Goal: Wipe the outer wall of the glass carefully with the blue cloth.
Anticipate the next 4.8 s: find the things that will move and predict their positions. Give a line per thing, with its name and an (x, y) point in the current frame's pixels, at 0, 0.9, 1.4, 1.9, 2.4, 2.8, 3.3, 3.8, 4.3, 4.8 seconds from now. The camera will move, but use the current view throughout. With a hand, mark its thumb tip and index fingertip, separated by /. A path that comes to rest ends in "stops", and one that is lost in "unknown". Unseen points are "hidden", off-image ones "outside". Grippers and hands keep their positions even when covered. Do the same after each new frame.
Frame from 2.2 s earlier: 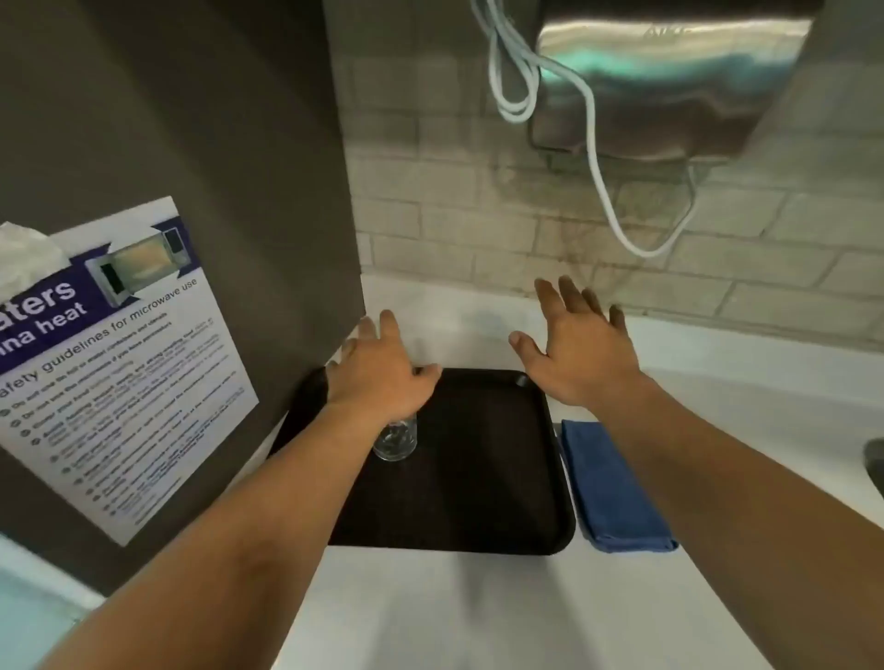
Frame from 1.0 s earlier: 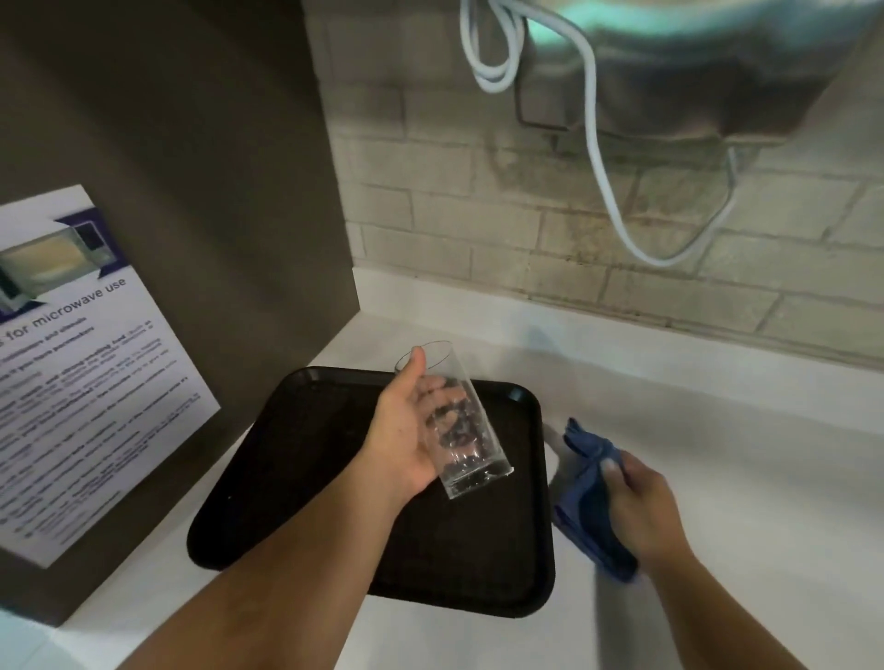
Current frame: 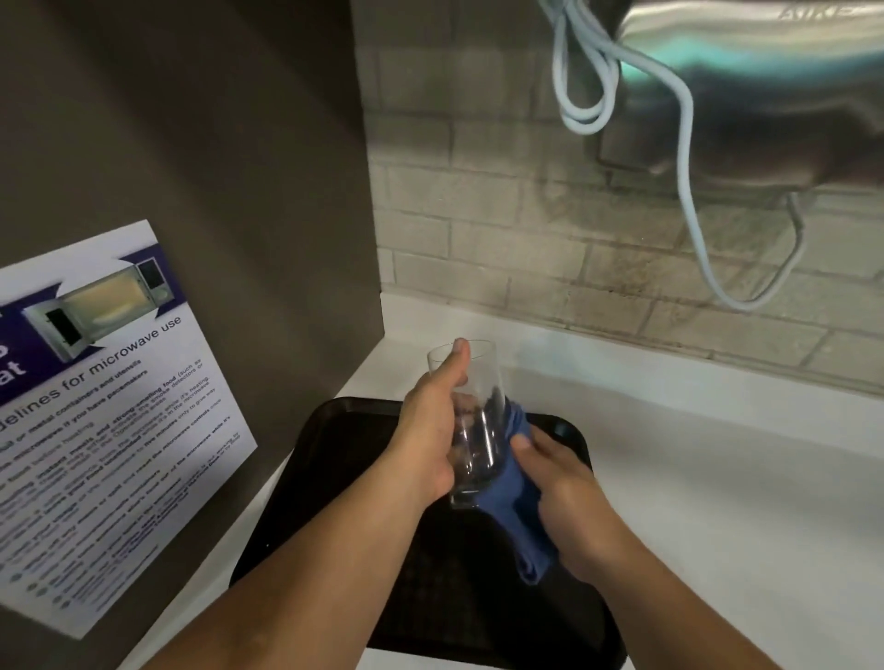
clear drinking glass: (471, 423) (470, 410) (481, 409) (483, 414) (493, 424) (500, 424) (496, 429) (497, 430) (503, 423) (496, 415)
blue cloth: (515, 492) (510, 463) (520, 491) (517, 489) (529, 479) (532, 427) (523, 428) (530, 422) (532, 414) (526, 418)
left hand: (473, 337)/(486, 374) (463, 326)/(483, 368) (474, 328)/(488, 373) (474, 331)/(483, 374) (482, 335)/(495, 383) (491, 331)/(508, 378) (486, 338)/(515, 389) (475, 346)/(515, 393) (471, 337)/(514, 384) (462, 331)/(506, 378)
right hand: (509, 433)/(478, 429) (511, 400)/(486, 417) (524, 419)/(497, 434) (514, 421)/(494, 441) (525, 417)/(504, 431) (536, 364)/(512, 380) (532, 363)/(504, 378) (513, 391)/(517, 368) (517, 385)/(515, 381) (509, 385)/(508, 386)

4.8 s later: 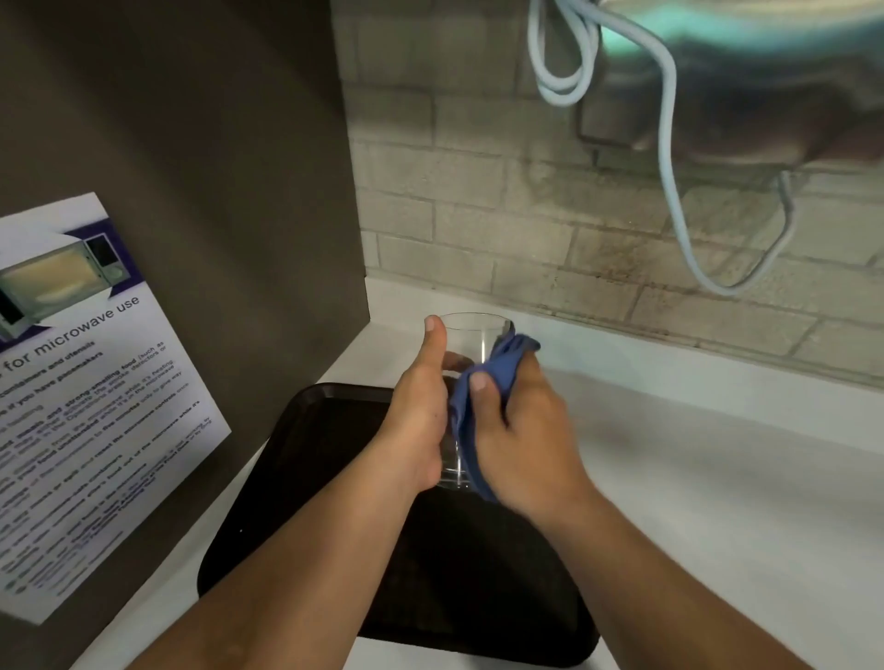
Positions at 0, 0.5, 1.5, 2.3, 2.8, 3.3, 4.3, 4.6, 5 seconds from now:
clear drinking glass: (467, 401) (468, 403) (460, 402) (455, 371) (452, 362) (451, 367) (451, 372) (467, 388) (461, 379)
blue cloth: (485, 403) (488, 387) (479, 396) (485, 435) (485, 428) (482, 435) (483, 442) (489, 372) (476, 409)
left hand: (435, 314)/(482, 363) (437, 316)/(486, 364) (428, 314)/(478, 361) (426, 298)/(464, 351) (412, 288)/(458, 339) (411, 292)/(455, 347) (410, 290)/(456, 345) (431, 304)/(476, 347) (426, 304)/(469, 354)
right hand: (479, 370)/(479, 371) (485, 353)/(486, 352) (478, 363)/(476, 365) (489, 378)/(471, 399) (492, 360)/(468, 398) (481, 371)/(462, 402) (487, 371)/(465, 409) (500, 317)/(489, 337) (467, 374)/(469, 374)

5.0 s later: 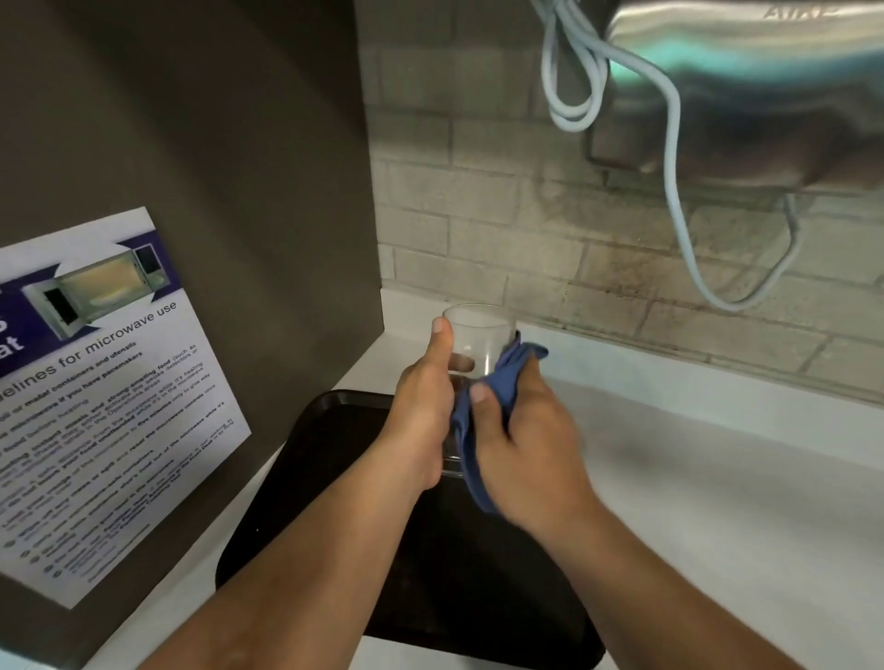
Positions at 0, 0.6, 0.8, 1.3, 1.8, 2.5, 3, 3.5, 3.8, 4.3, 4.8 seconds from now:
clear drinking glass: (474, 387) (484, 400) (455, 371) (456, 372) (461, 373) (473, 393) (477, 391) (457, 365) (478, 389) stops
blue cloth: (488, 414) (510, 385) (491, 445) (490, 450) (498, 456) (494, 391) (503, 406) (492, 455) (508, 384) (513, 389) (512, 395)
left hand: (441, 314)/(482, 363) (460, 307)/(507, 358) (419, 291)/(471, 353) (419, 289)/(469, 346) (421, 287)/(466, 343) (442, 306)/(487, 356) (432, 305)/(475, 356) (426, 284)/(471, 348) (446, 300)/(509, 352) (455, 305)/(510, 358) (461, 295)/(491, 354)
right hand: (480, 381)/(482, 381) (529, 317)/(504, 352) (495, 378)/(475, 409) (494, 380)/(470, 413) (502, 381)/(474, 424) (493, 350)/(489, 361) (515, 344)/(491, 371) (491, 392)/(472, 417) (519, 316)/(492, 346) (525, 321)/(496, 352) (524, 324)/(497, 361)

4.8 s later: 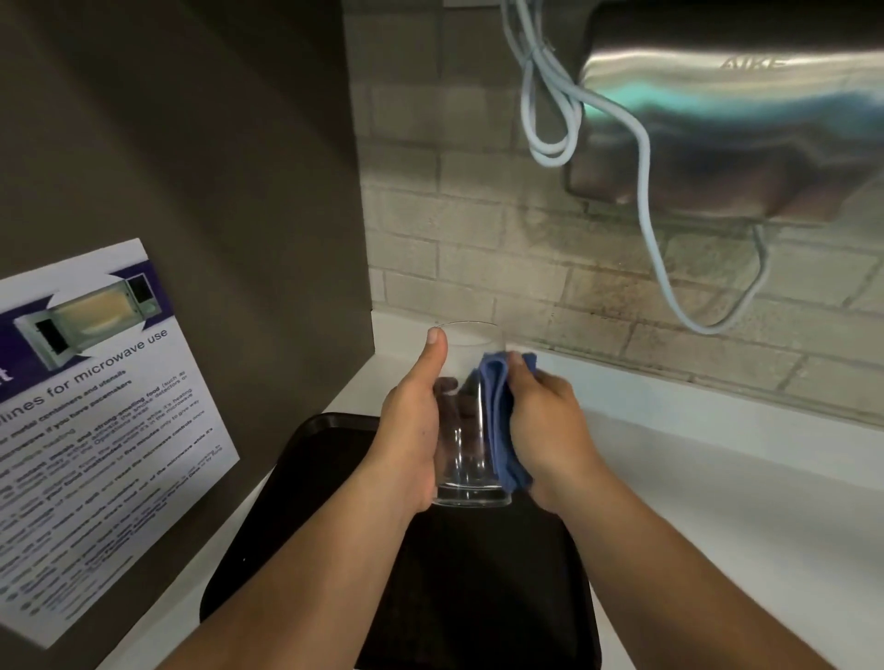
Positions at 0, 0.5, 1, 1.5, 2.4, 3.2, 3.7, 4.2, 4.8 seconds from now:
clear drinking glass: (470, 416) (462, 413) (465, 421) (460, 402) (473, 412) (477, 416) (454, 388) (456, 388) (477, 420)
blue cloth: (500, 420) (490, 453) (485, 422) (507, 435) (502, 419) (495, 406) (485, 465) (485, 471) (502, 420)
left hand: (449, 323)/(479, 379) (440, 325)/(464, 377) (448, 332)/(478, 382) (427, 312)/(477, 368) (447, 322)/(488, 374) (444, 327)/(463, 374) (430, 319)/(463, 374) (429, 313)/(461, 364) (466, 339)/(484, 384)
right hand: (511, 350)/(485, 386) (496, 382)/(475, 419) (489, 374)/(486, 387) (507, 370)/(474, 405) (515, 348)/(484, 384) (508, 340)/(497, 377) (482, 403)/(473, 433) (490, 399)/(474, 440) (521, 354)/(504, 396)

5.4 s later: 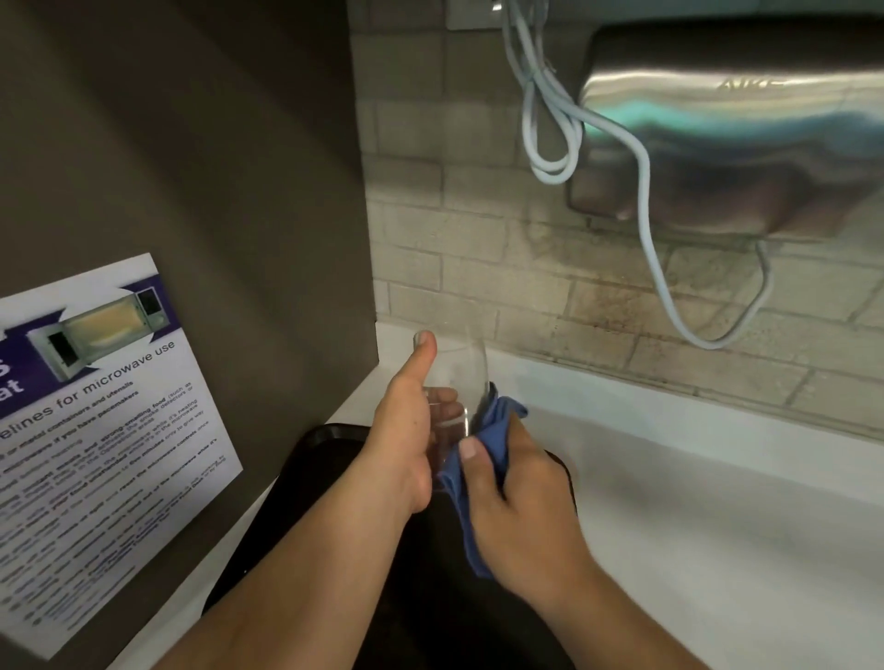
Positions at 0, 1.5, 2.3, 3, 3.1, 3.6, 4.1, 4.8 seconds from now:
clear drinking glass: (454, 403) (442, 391) (472, 409) (471, 422) (470, 429) (465, 424) (464, 404) (445, 392)
blue cloth: (477, 472) (480, 465) (496, 392) (500, 447) (499, 451) (491, 384) (490, 393) (497, 461)
left hand: (431, 324)/(469, 390) (411, 316)/(468, 374) (449, 326)/(501, 370) (430, 330)/(485, 382) (446, 336)/(495, 393) (440, 330)/(495, 373) (444, 317)/(497, 363) (418, 307)/(467, 371)
right hand: (466, 436)/(462, 448) (480, 404)/(474, 445) (501, 351)/(491, 375) (515, 376)/(490, 427) (512, 379)/(493, 432) (479, 368)/(477, 372) (490, 344)/(484, 377) (497, 383)/(475, 431)

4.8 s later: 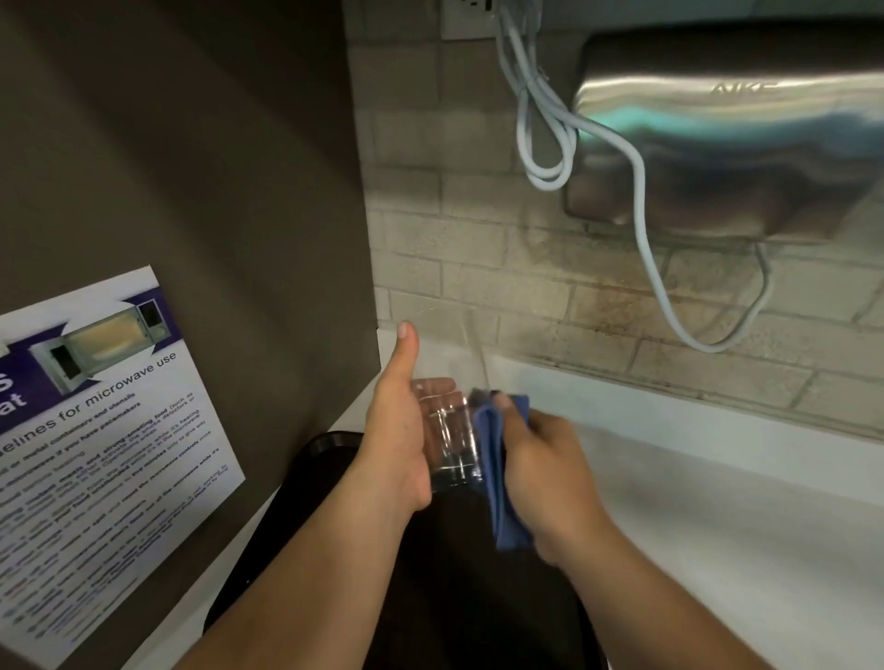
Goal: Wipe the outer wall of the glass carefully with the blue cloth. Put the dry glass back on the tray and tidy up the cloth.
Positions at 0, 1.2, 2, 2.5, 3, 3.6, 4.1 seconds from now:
clear drinking glass: (445, 401) (425, 442) (389, 500) stops
blue cloth: (497, 470) (524, 481) (514, 449) (607, 500) (687, 529) (664, 616) (644, 611)
left hand: (417, 316)/(467, 378) (458, 419)/(422, 402) (435, 401)/(408, 381) (583, 467)/(600, 435) (652, 458)/(654, 459) outside (655, 661)/(625, 536)
right hand: (496, 390)/(475, 440) (555, 423)/(512, 438) (546, 402)/(505, 404) (631, 484)/(625, 456) (738, 471)/(732, 477) outside (649, 636)/(660, 557)

